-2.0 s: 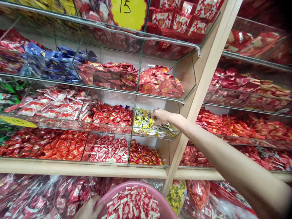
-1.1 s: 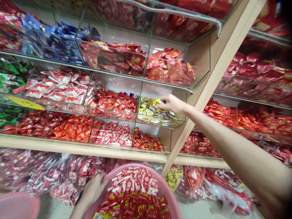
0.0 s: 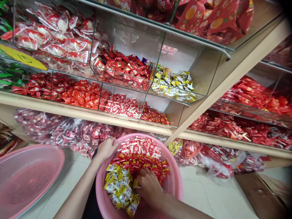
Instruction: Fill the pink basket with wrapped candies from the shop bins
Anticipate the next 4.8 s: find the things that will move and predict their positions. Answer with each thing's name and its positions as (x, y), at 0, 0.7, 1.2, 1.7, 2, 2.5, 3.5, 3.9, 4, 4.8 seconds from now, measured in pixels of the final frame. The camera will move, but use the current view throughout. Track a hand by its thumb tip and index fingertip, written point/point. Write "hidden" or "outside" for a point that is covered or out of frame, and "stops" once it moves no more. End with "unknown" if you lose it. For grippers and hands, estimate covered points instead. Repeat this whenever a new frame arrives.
pink basket of candies: (139, 181) (139, 181) (139, 181) (139, 181) (139, 181) (138, 180) (138, 166) (139, 162) (139, 162) (139, 159)
right hand: (138, 189)/(137, 184) (142, 188)/(138, 182) (141, 182)/(137, 180) (144, 184)/(136, 180) (144, 186)/(136, 178) (135, 210)/(128, 190) (177, 93)/(182, 92) (177, 93)/(185, 92) (178, 92)/(185, 93) (179, 78)/(179, 77)

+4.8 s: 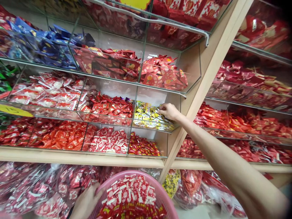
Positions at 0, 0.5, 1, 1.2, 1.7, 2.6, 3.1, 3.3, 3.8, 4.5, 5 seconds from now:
pink basket of candies: (131, 211) (131, 210) (132, 208) (132, 208) (131, 209) (131, 210) (131, 212) (131, 212) outside outside outside
handful of yellow-and-white wrapped candies: (159, 111) (159, 112) (160, 111) (159, 111) (161, 107) (163, 113) (163, 115) (162, 113) (157, 111) outside outside
left hand: (103, 187)/(101, 189) (102, 187)/(101, 191) (103, 187)/(102, 191) (103, 186)/(101, 194) (102, 187)/(102, 189) (103, 187)/(102, 190) (103, 187)/(101, 191) (103, 187)/(101, 192) (104, 187)/(101, 192) (105, 188)/(101, 194) (105, 188)/(100, 195)
right hand: (158, 112)/(159, 111) (161, 116)/(158, 111) (159, 119)/(160, 115) (158, 119)/(159, 114) (161, 112)/(164, 110) (168, 121)/(165, 117) (168, 121)/(165, 119) (164, 119)/(164, 117) (153, 122)/(154, 120) outside outside

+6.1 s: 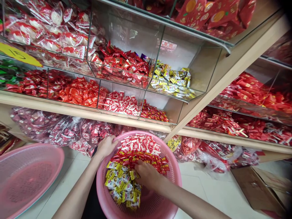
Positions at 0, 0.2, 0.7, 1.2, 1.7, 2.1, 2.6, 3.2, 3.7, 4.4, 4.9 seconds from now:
pink basket of candies: (139, 178) (139, 178) (138, 178) (138, 178) (138, 178) (138, 178) (138, 179) (137, 179) (137, 170) (137, 163) (138, 161)
handful of yellow-and-white wrapped candies: (133, 175) (131, 174) (136, 176) (135, 175) (136, 182) (133, 185) (130, 182) (130, 179) (133, 178) hidden hidden
right hand: (138, 179)/(136, 173) (137, 174)/(134, 171) (137, 183)/(139, 182) (136, 182)/(138, 181) (140, 187)/(140, 181) (135, 187)/(136, 179) (123, 208)/(130, 188) (127, 201)/(131, 190) (171, 94)/(173, 95) (164, 89)/(162, 85) (166, 89)/(166, 89)

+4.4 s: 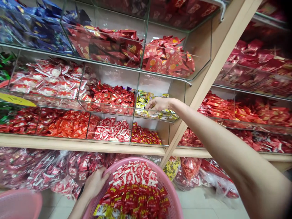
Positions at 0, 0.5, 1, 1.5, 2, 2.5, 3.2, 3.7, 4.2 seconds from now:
pink basket of candies: (133, 202) (134, 198) (134, 195) (136, 192) (135, 191) (135, 190) stops
handful of yellow-and-white wrapped candies: hidden hidden hidden hidden (159, 100) (156, 105) (158, 106) (155, 106) (154, 105)
right hand: (149, 116)/(148, 112) (150, 116)/(152, 115) (149, 114)/(150, 114) (150, 109)/(151, 108) (155, 99)/(157, 99) (154, 110)/(155, 108) (155, 114)/(159, 111) (155, 119)/(156, 113) (155, 121)/(155, 113)

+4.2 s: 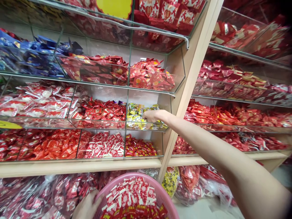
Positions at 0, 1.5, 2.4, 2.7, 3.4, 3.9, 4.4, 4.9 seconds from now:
pink basket of candies: (132, 213) outside outside stops
handful of yellow-and-white wrapped candies: (145, 117) (151, 122) outside outside outside outside outside outside
right hand: (147, 133)/(146, 125) (148, 130)/(154, 127) outside outside outside outside outside outside

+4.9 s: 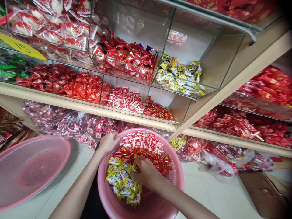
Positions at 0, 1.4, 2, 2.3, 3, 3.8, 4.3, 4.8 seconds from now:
pink basket of candies: (141, 176) (141, 176) (141, 176) (140, 176) (140, 176) (137, 163) (139, 160) (139, 158)
right hand: (133, 173)/(134, 170) (120, 204)/(120, 186) (123, 205)/(123, 200) (140, 181)/(138, 184) (149, 189)/(145, 192) unknown

